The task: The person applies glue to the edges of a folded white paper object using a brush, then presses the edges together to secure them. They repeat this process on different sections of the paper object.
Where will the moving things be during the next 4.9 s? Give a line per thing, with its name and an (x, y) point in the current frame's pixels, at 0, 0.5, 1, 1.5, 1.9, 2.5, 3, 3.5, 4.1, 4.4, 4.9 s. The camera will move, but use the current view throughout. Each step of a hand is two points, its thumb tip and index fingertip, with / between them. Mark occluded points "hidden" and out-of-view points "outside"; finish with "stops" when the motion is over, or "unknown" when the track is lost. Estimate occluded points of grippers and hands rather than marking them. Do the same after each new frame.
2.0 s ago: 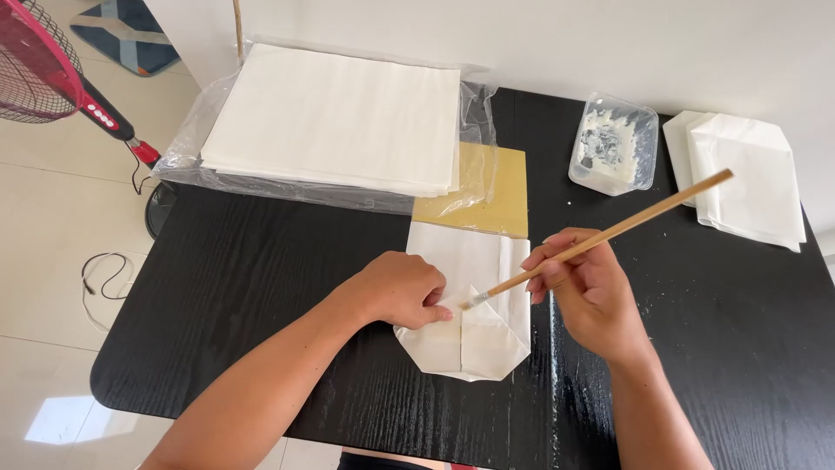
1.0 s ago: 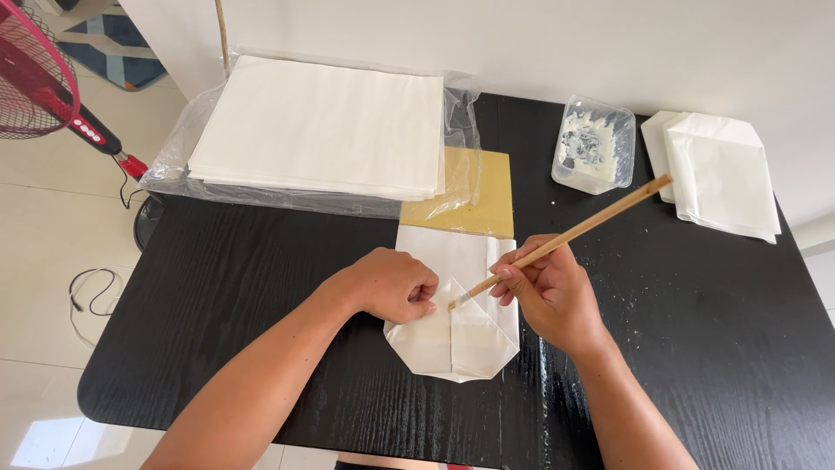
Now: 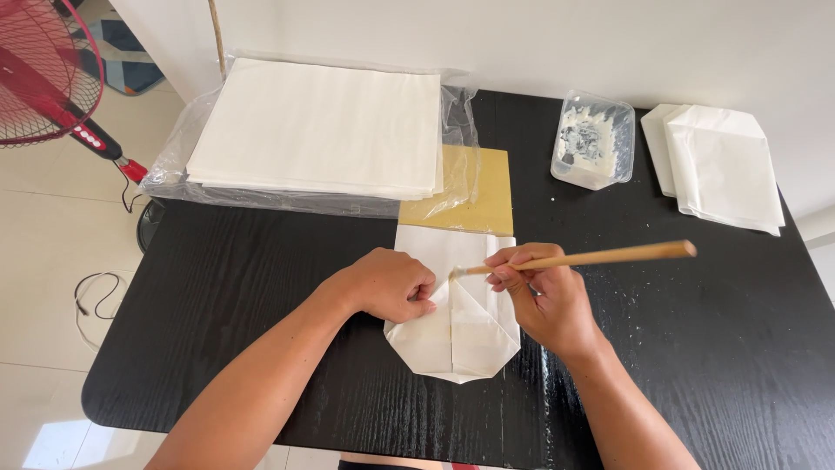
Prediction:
long wooden glue brush: (573, 261) (562, 244) (576, 241) (620, 237) (565, 254) (569, 253) (565, 266) (577, 273) (555, 274) (593, 273) (595, 263)
left hand: (426, 307)/(414, 308) (427, 308)/(414, 309) (426, 310)/(413, 310) (424, 325)/(411, 311) (425, 326)/(412, 311) (424, 326)/(411, 312) (427, 330)/(410, 312) stops
right hand: (500, 268)/(512, 264) (508, 269)/(511, 265) (520, 267)/(524, 259) (541, 254)/(556, 248) (492, 277)/(512, 269) (497, 270)/(515, 265) (489, 276)/(507, 274) (491, 277)/(509, 276) (479, 287)/(500, 284) (502, 273)/(525, 276) (510, 262)/(531, 269)

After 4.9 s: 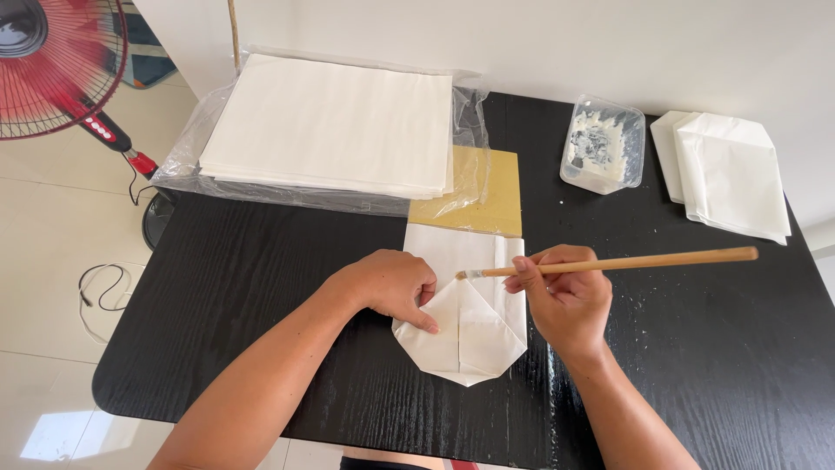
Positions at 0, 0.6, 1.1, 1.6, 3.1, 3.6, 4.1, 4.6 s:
long wooden glue brush: (607, 264) (608, 259) (612, 268) (645, 252) (804, 144) (706, 144) (694, 152) (776, 146)
right hand: (521, 261)/(542, 268) (524, 260)/(541, 265) (522, 269)/(541, 276) (551, 258)/(566, 268) (713, 136)/(727, 145) (663, 145)/(664, 146) (647, 147)/(649, 147) (709, 135)/(726, 126)

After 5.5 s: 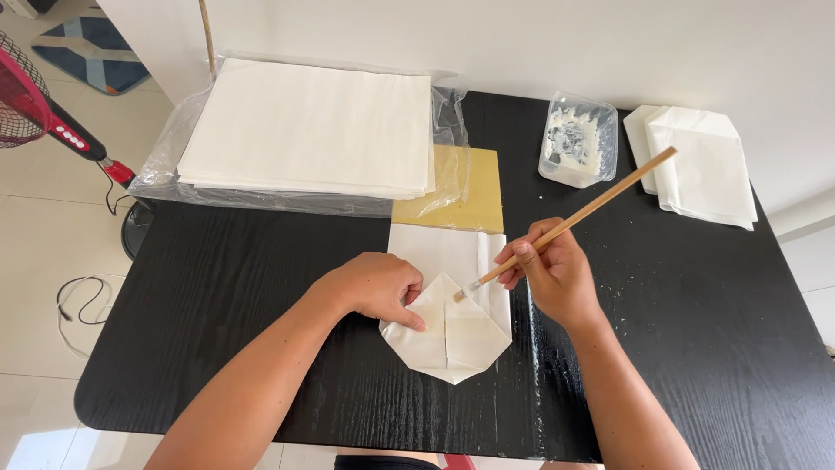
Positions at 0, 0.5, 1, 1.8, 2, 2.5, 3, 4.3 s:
long wooden glue brush: (565, 225) (562, 230) (564, 235) (571, 240) (618, 237) (578, 234) (600, 231) (571, 235)
right hand: (519, 242)/(525, 244) (512, 250)/(519, 253) (508, 254)/(518, 255) (509, 252)/(519, 255) (549, 240)/(552, 243) (518, 250)/(526, 252) (533, 243)/(540, 247) (512, 253)/(519, 257)

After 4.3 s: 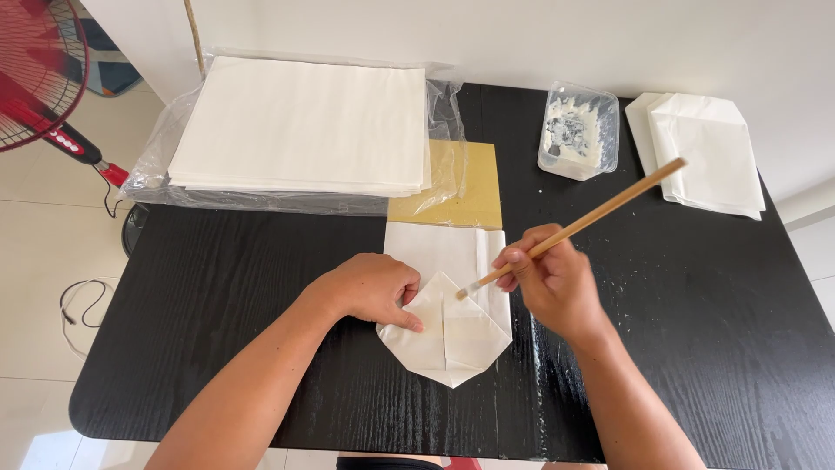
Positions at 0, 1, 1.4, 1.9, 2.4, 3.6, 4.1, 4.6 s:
long wooden glue brush: (570, 230) (597, 224) (579, 224) (579, 223) (563, 230) (574, 234) (595, 233) (636, 224)
right hand: (509, 250)/(517, 253) (526, 249)/(532, 254) (521, 255)/(526, 259) (524, 253)/(529, 259) (511, 257)/(515, 262) (506, 253)/(511, 258) (521, 248)/(524, 256) (552, 236)/(550, 243)

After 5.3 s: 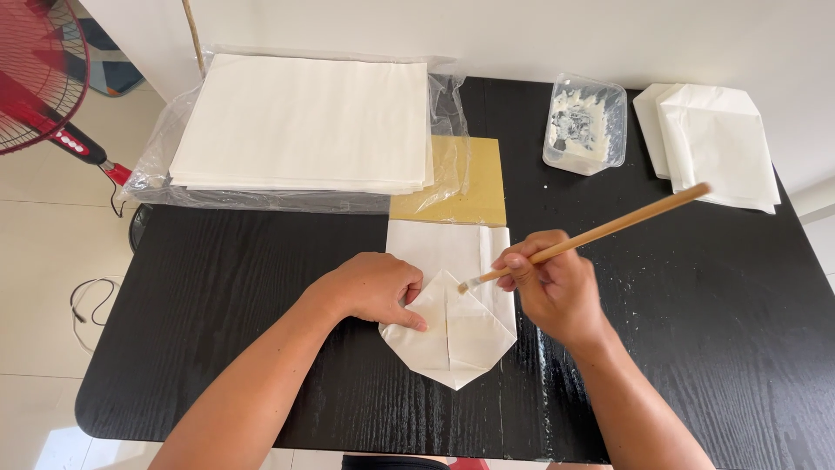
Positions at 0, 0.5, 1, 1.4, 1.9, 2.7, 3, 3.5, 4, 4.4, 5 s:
long wooden glue brush: (583, 239) (623, 238) (606, 236) (588, 242) (624, 237) (590, 221) (608, 219) (582, 224) (650, 220) (611, 226) (577, 231)
right hand: (510, 253)/(521, 260) (537, 244)/(542, 250) (528, 245)/(533, 248) (514, 249)/(522, 254) (547, 244)/(549, 246) (530, 247)/(533, 258) (539, 246)/(543, 256) (523, 252)/(527, 260) (564, 235)/(563, 245) (535, 243)/(538, 251) (513, 250)/(520, 256)

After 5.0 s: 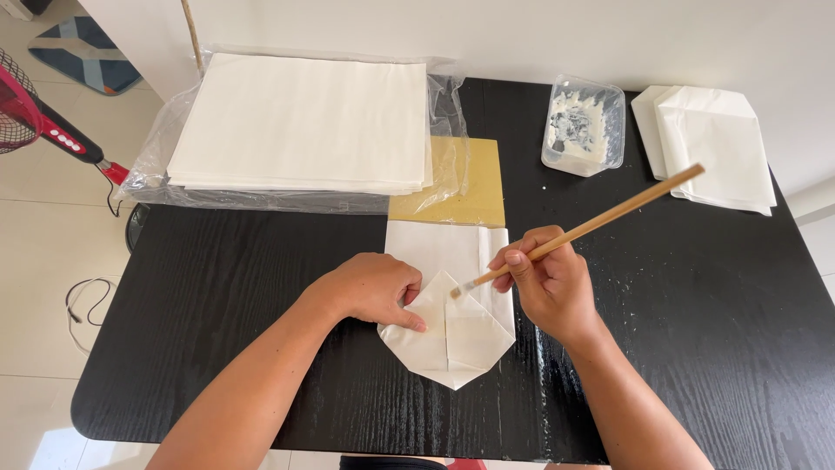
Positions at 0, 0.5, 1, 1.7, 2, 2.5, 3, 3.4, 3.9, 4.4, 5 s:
long wooden glue brush: (577, 231) (611, 236) (589, 237) (613, 233) (570, 239) (577, 246) (578, 248) (565, 250) (610, 241) (556, 249) (652, 238)
right hand: (512, 250)/(519, 256) (530, 249)/(536, 253) (517, 250)/(524, 255) (533, 244)/(538, 249) (504, 253)/(513, 259) (503, 255)/(512, 260) (504, 260)/(510, 263) (498, 263)/(506, 267) (531, 252)/(533, 255) (492, 262)/(499, 266) (565, 242)/(568, 244)

